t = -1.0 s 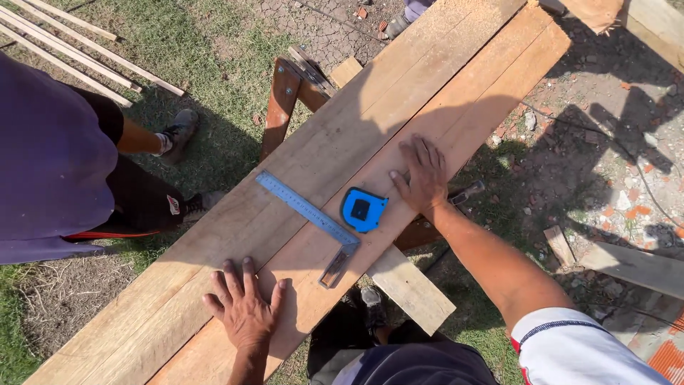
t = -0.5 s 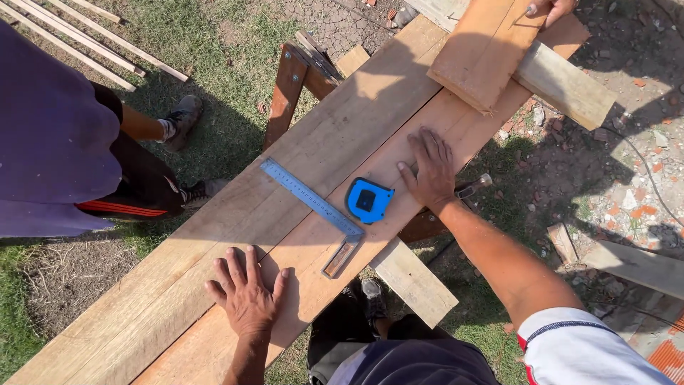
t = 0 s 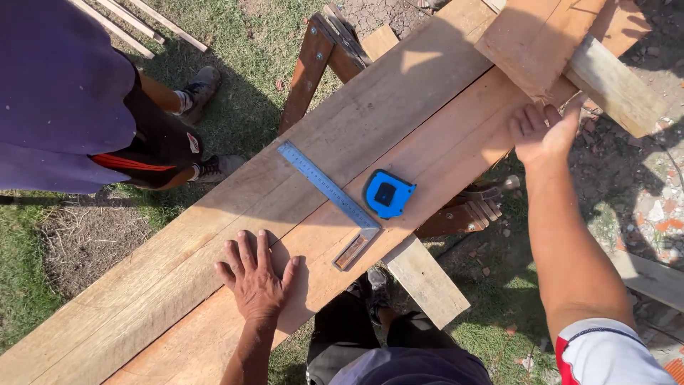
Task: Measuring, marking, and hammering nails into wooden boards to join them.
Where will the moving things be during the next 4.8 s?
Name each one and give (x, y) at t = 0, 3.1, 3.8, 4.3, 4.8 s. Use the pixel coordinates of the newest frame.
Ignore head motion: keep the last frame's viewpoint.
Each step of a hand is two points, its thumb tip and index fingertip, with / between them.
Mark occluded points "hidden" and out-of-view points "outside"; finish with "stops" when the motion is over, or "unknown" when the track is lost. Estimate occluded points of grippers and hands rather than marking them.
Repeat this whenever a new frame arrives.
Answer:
cross of two nailed wooden boards: (547, 32) outside outside outside outside
left hand: (297, 261)/(262, 233) outside outside outside outside

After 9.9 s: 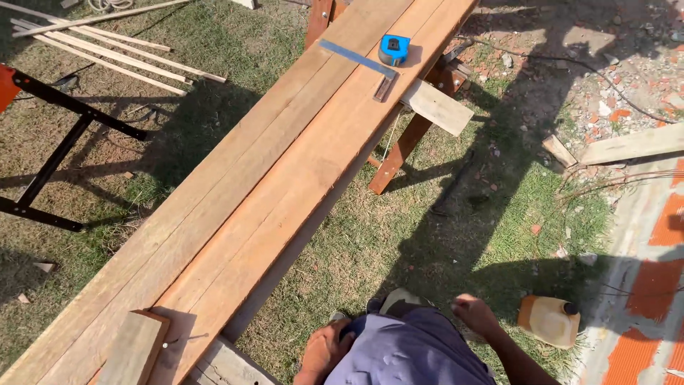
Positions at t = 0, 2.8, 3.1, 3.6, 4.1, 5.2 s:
cross of two nailed wooden boards: (134, 351) (134, 351) (134, 351) (134, 351) (180, 343) (195, 340)
yellow-handled claw hammer: hidden (295, 380) outside outside outside outside
left hand: (353, 334)/(350, 321) outside outside outside outside outside
right hand: (452, 306)/(456, 314) outside/(279, 349) outside outside outside outside

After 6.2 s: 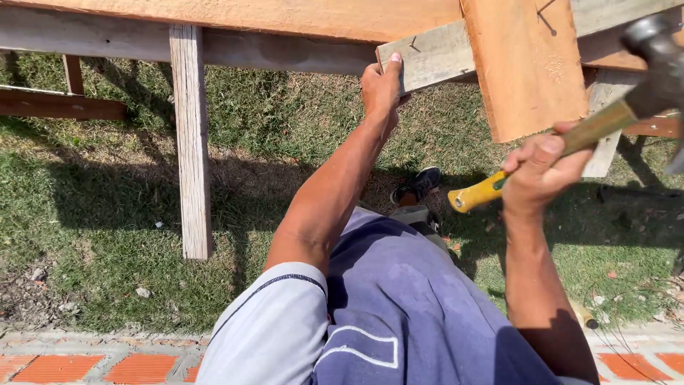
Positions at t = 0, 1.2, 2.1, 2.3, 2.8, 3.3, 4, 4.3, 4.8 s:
cross of two nailed wooden boards: (522, 45) (502, 36) (524, 32) (501, 29) (513, 29) (505, 22) outside outside outside
yellow-handled claw hammer: (588, 130) (510, 64) (464, 85) (507, 55) (543, 101) (515, 50) (597, 230) (661, 219) outside
left hand: (394, 55)/(395, 67) (395, 61)/(399, 77) (392, 66)/(400, 81) (388, 69)/(397, 84) (389, 66)/(393, 84) (387, 66)/(392, 82) (444, 9)/(422, 14) outside outside
right hand: (558, 138)/(556, 130) (486, 90)/(480, 82) (452, 89)/(458, 99) (491, 58)/(491, 58) (621, 13)/outside (491, 67)/(488, 61) (575, 229)/(582, 227) (635, 218)/(641, 217) outside

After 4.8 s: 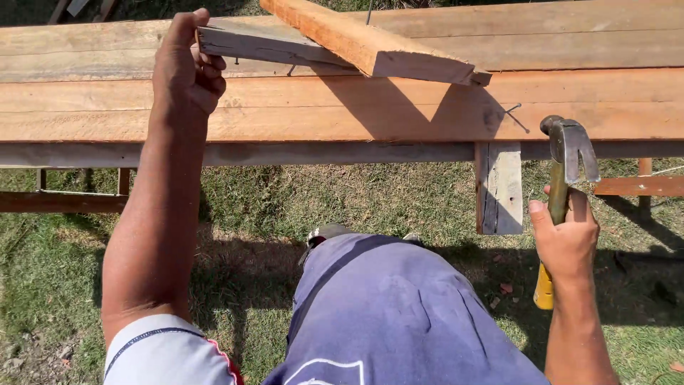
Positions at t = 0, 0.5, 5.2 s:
cross of two nailed wooden boards: (342, 45) (333, 121) hidden
yellow-handled claw hammer: (558, 198) (500, 185) outside
left hand: (202, 14)/(205, 32) (247, 158)/(241, 157) unknown
right hand: (537, 204)/(550, 193) (487, 195)/(499, 153) (528, 374)/(537, 372)

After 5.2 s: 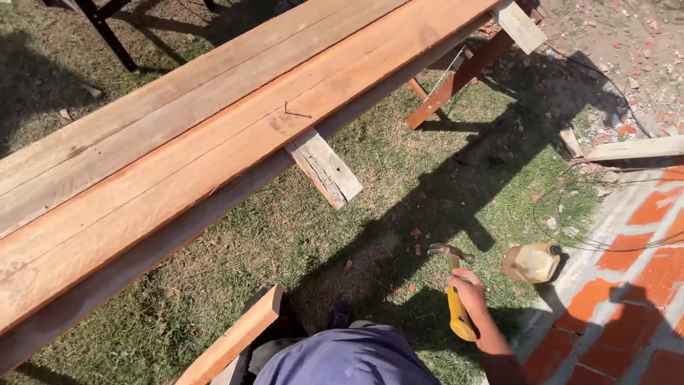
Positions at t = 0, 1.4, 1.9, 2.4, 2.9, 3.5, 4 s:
cross of two nailed wooden boards: hidden (276, 295) (215, 361) outside (187, 376) (205, 354) (208, 355)
yellow-handled claw hammer: (457, 287) (363, 82) stops
right hand: (447, 278)/(452, 271) (313, 263)/(312, 251) (306, 306)/(305, 311) (316, 269)/(319, 267) (296, 256)/(292, 257) (284, 241)/(282, 239) (285, 228)/(284, 234)

